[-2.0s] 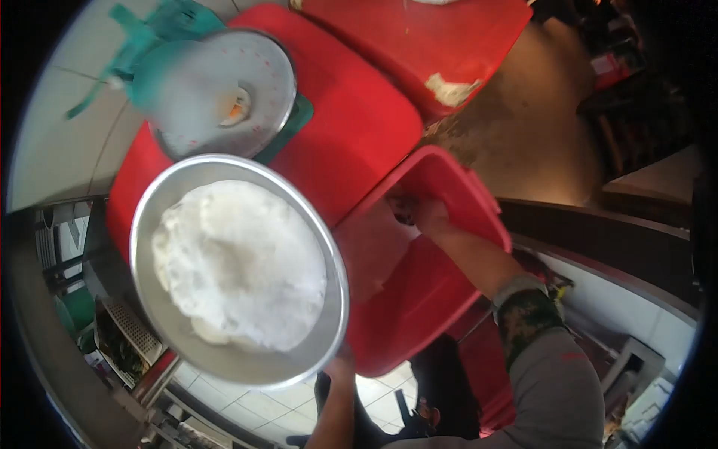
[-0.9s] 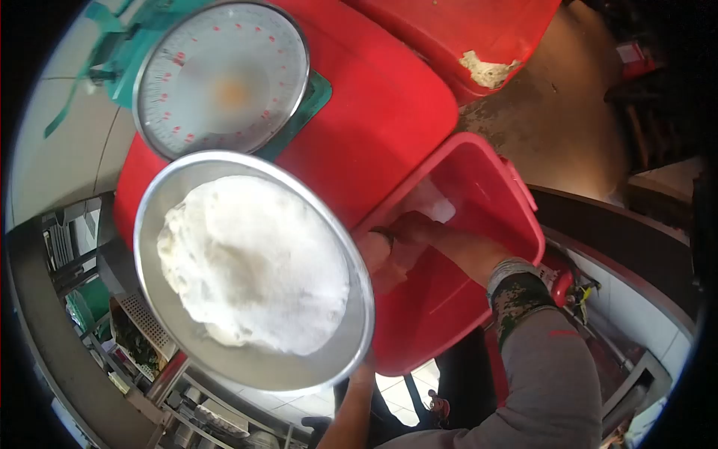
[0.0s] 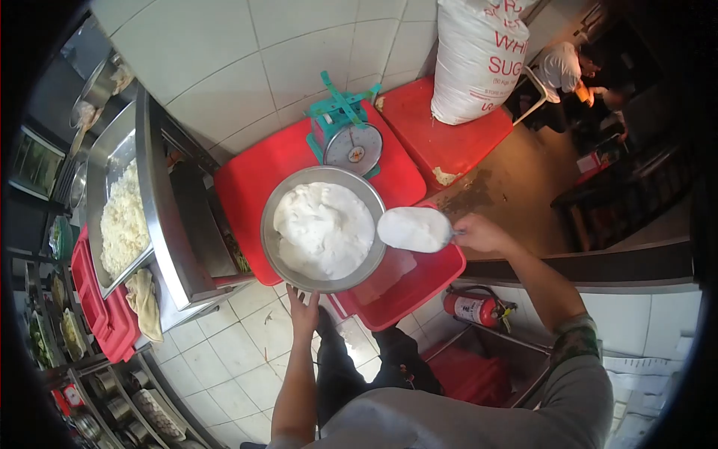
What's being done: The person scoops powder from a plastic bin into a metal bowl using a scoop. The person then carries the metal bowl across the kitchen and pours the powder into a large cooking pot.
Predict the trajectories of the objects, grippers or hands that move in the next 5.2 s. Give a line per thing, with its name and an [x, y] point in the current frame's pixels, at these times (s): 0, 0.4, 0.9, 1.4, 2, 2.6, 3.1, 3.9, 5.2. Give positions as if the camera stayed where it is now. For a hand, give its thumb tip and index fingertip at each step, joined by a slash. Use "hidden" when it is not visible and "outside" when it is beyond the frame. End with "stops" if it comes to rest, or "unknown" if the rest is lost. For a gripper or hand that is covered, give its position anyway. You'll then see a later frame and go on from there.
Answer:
large metal bowl: [323, 229] [322, 231] [323, 232] [304, 246] [292, 259] [317, 236] [326, 229] [322, 229] [304, 243]
metal scoop: [415, 229] [348, 215] [432, 242] [391, 266] [391, 264] [391, 260] [425, 233] [366, 204] [363, 269]
left hand: [317, 292]/[289, 280] [315, 288]/[289, 278] [352, 290]/[344, 281] [354, 283]/[345, 280] [348, 295]/[340, 296] [360, 282]/[353, 276] [309, 291]/[291, 276] [312, 291]/[293, 277] [358, 281]/[341, 281]
right hand: [455, 241]/[457, 236] [362, 215]/[361, 209] [456, 249]/[456, 248] [393, 259]/[391, 256] [378, 262]/[378, 261] [413, 261]/[410, 258] [459, 244]/[459, 236] [400, 199]/[396, 192] [375, 266]/[373, 264]

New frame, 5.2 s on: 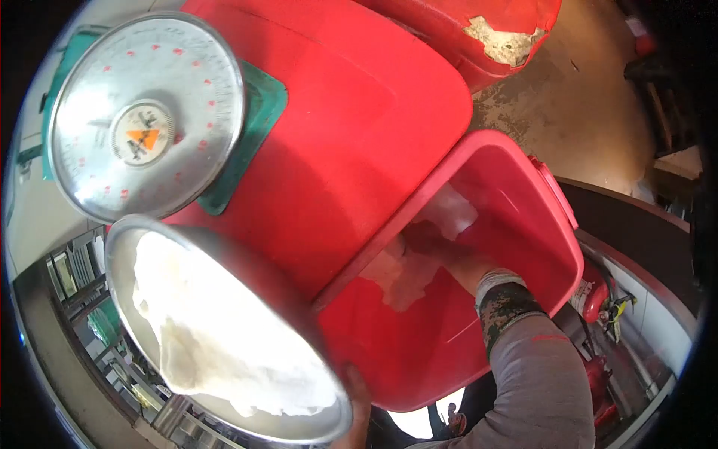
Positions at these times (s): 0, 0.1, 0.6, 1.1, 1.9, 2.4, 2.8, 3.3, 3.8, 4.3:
large metal bowl: [228, 328] [232, 322] [238, 304] [185, 393] [192, 382] [251, 294] [236, 322] [230, 333] [247, 293] [200, 368]
metal scoop: [390, 247] [383, 259] [451, 320] outside hidden [481, 288] [426, 236] [424, 256] [417, 294] outside
left hand: [351, 362]/[324, 357] [348, 360]/[329, 356] [350, 379]/[337, 366] [228, 448]/[199, 414] [252, 439]/[228, 411] [350, 363]/[340, 350] [341, 363]/[333, 356] [345, 356]/[336, 352] [349, 354]/[346, 345] [242, 440]/[216, 409]
right hand: [407, 239]/[406, 232] [409, 248]/[404, 242] [525, 302]/[518, 292] unknown

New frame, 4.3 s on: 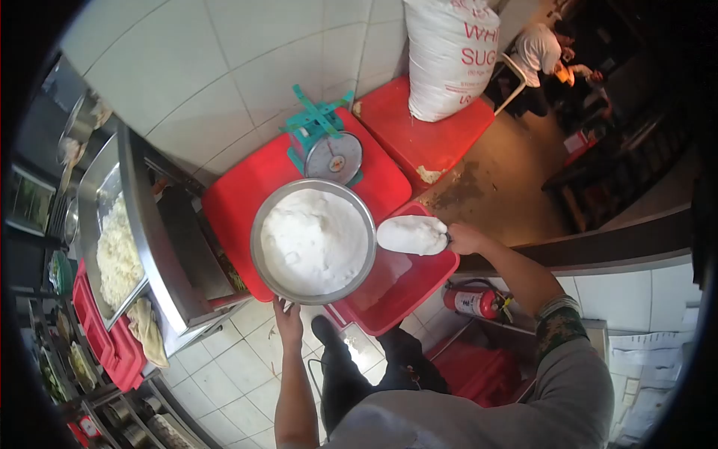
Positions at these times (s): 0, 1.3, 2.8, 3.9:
large metal bowl: [313, 241] [313, 241] [312, 114] [307, 104]
metal scoop: [413, 236] [427, 225] [385, 258] [385, 258]
left hand: [298, 305]/[278, 292] [278, 287]/[271, 278] [221, 94]/[228, 106] [247, 90]/[240, 100]
right hand: [452, 246]/[450, 241] [454, 234]/[452, 228] [397, 75]/[393, 87] [383, 80]/[387, 90]

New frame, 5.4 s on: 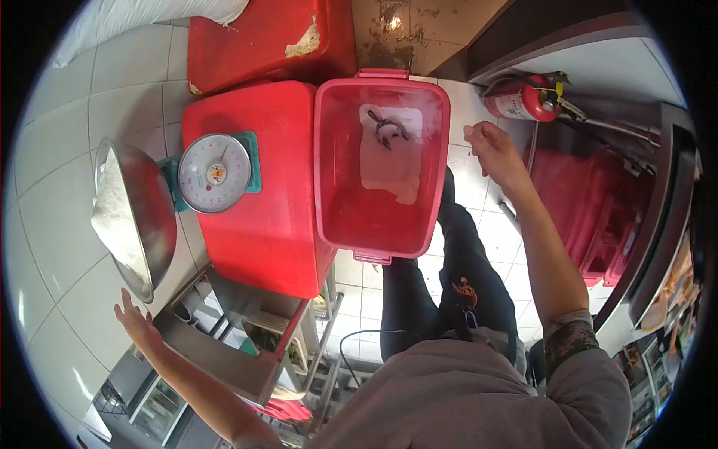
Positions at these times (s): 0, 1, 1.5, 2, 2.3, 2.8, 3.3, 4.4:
metal scoop: [388, 132] [388, 132] [388, 132] [388, 132] [388, 132] [391, 137] [418, 138] [413, 159]
left hand: [123, 289]/[118, 305] [234, 302]/[205, 300] [347, 238]/[316, 241] [353, 228]/[320, 240] [351, 229]/[318, 237] [349, 223]/[317, 229] [351, 224]/[319, 234] [351, 225]/[320, 236]
right hand: [466, 128]/[470, 144] [433, 184]/[440, 182] [401, 168]/[405, 161] [401, 164]/[403, 153] [416, 169]/[417, 156] [380, 117]/[380, 114] [407, 126]/[409, 121] [396, 137]/[394, 135]

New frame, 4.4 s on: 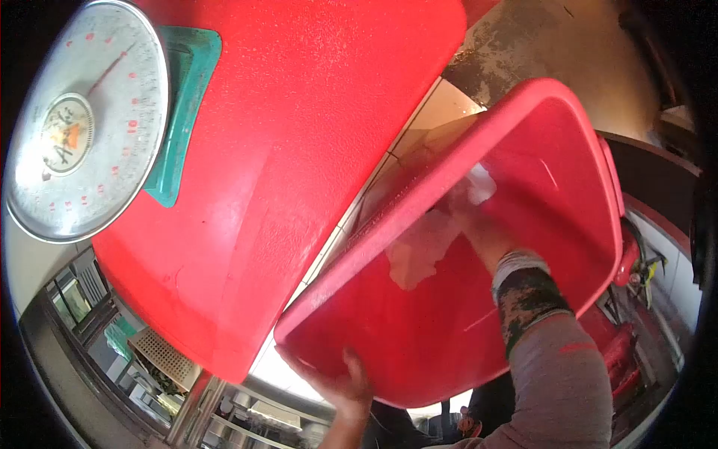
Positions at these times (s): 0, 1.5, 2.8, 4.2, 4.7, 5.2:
metal scoop: [435, 218] hidden hidden hidden [652, 372] [595, 355]
open red plastic bin: [460, 253] [465, 287] stops

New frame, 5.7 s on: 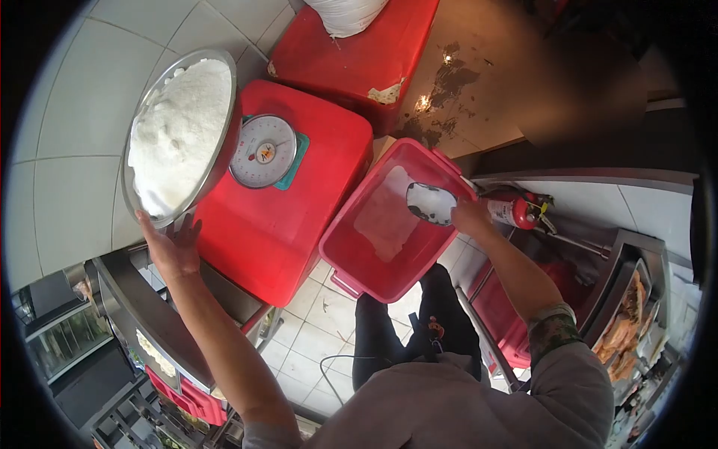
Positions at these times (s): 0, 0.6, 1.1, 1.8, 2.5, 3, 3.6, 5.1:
large metal bowl: [182, 138] [182, 138] [182, 138] [182, 138] [175, 139] [172, 137] [154, 151] [135, 171]
metal scoop: [431, 204] [413, 191] [403, 208] [375, 223] [422, 218] [422, 221] [239, 131] [117, 104]
left hand: [140, 211]/[150, 215] [350, 255]/[319, 251] [355, 254]/[319, 255] [353, 252]/[317, 251] [151, 210]/[172, 191] [155, 207]/[175, 187] [137, 227]/[164, 223] [259, 358]/[258, 342]
right hand: [455, 211]/[462, 206] [420, 192]/[428, 183] [398, 200]/[399, 196] [395, 215]/[394, 209] [456, 219]/[460, 214] [462, 223]/[465, 222] [309, 97]/[343, 116] [107, 72]/[111, 67]

